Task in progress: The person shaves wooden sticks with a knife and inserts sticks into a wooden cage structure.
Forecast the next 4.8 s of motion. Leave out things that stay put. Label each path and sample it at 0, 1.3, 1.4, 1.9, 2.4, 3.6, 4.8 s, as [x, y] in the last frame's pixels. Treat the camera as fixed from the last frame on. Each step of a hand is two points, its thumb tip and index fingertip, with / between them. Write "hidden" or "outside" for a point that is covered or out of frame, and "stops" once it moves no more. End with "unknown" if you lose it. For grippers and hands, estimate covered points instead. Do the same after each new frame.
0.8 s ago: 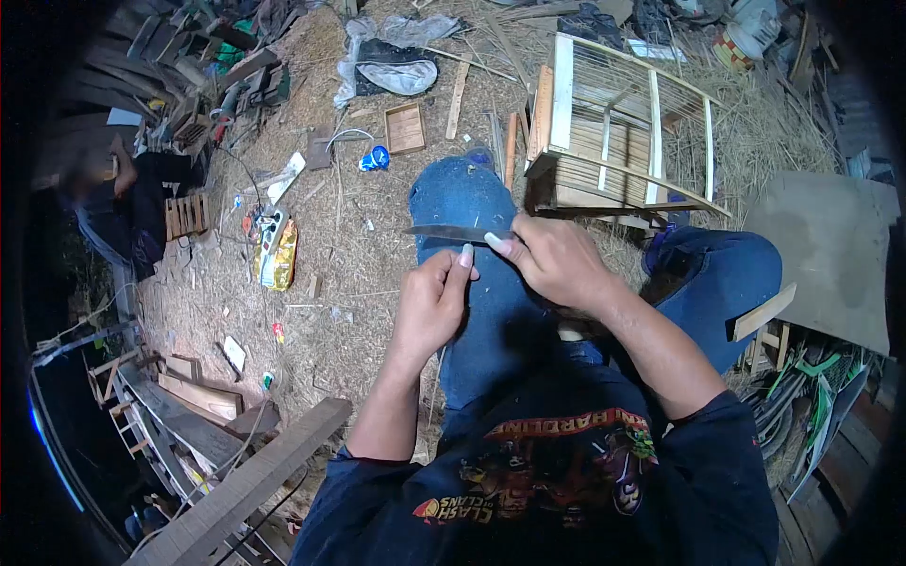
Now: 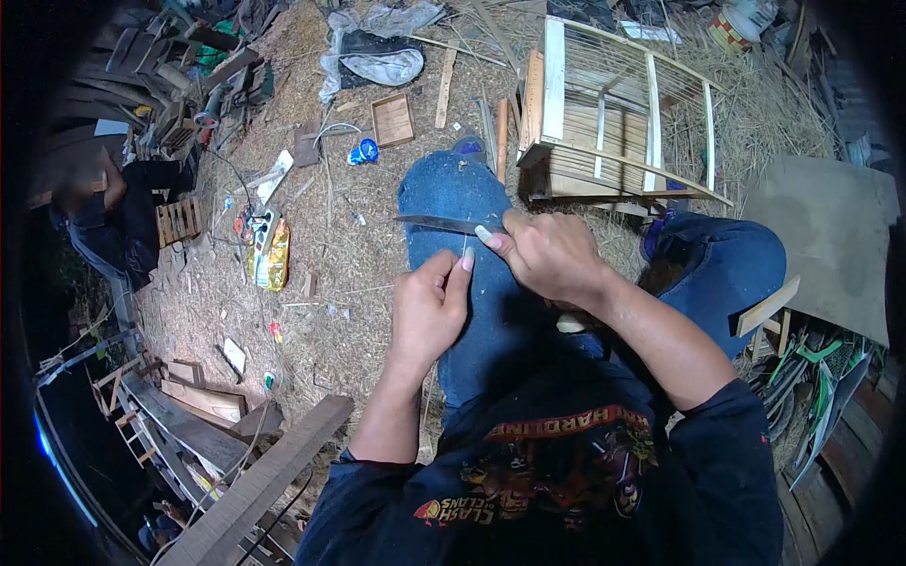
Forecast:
knife with dark handle: [462, 228] [476, 232] [474, 231] [469, 231] [514, 184] [535, 168] [455, 189]
thin wooden stick: [459, 272] [461, 271] [461, 270] [464, 268] [467, 269] [481, 272] [452, 246]
left hand: [467, 258]/[453, 284] [468, 258]/[457, 285] [466, 258]/[456, 285] [466, 260]/[456, 285] [467, 271]/[462, 296] [485, 273]/[480, 281] [453, 252]/[450, 262]
right hand: [488, 238]/[522, 236] [505, 244]/[534, 245] [505, 244]/[534, 245] [499, 243]/[529, 246] [532, 211]/[549, 224] [498, 216]/[503, 228] [513, 214]/[483, 187]

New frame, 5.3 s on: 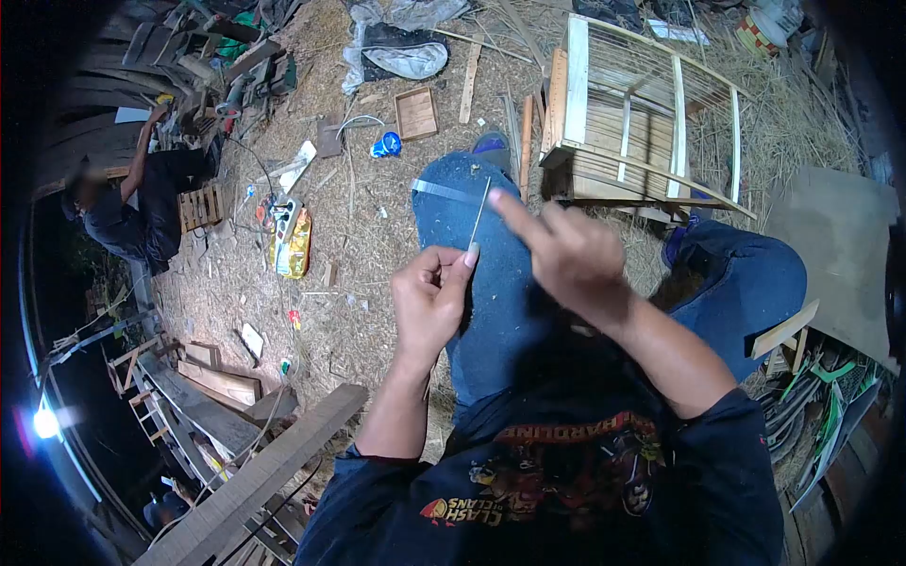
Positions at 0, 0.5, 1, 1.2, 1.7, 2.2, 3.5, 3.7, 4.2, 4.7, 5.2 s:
knife with dark handle: [470, 200] [487, 194] [485, 203] [495, 193] [496, 199] [484, 210] [526, 205] [547, 213] [563, 221] [562, 204] [563, 205]
thin wooden stick: [470, 252] [470, 253] [470, 254] [470, 252] [471, 249] [469, 249] [446, 266] [491, 258] [577, 278] [579, 255] [587, 256]
left hand: [472, 256]/[470, 264] [472, 256]/[468, 268] [472, 257]/[468, 266] [471, 254]/[468, 267] [469, 252]/[467, 265] [470, 253]/[468, 265] [443, 270]/[468, 279] [482, 267]/[503, 275] [576, 274]/[589, 286] [578, 248]/[590, 262] [586, 238]/[599, 251]
right hand: [534, 230]/[500, 198] [524, 201]/[538, 216] [518, 220]/[538, 233] [525, 198]/[543, 216] [527, 212]/[545, 228] [516, 224]/[535, 239] [546, 240]/[549, 237] [559, 250]/[560, 235] [567, 230]/[563, 234] [554, 210]/[560, 217] [565, 205]/[582, 211]

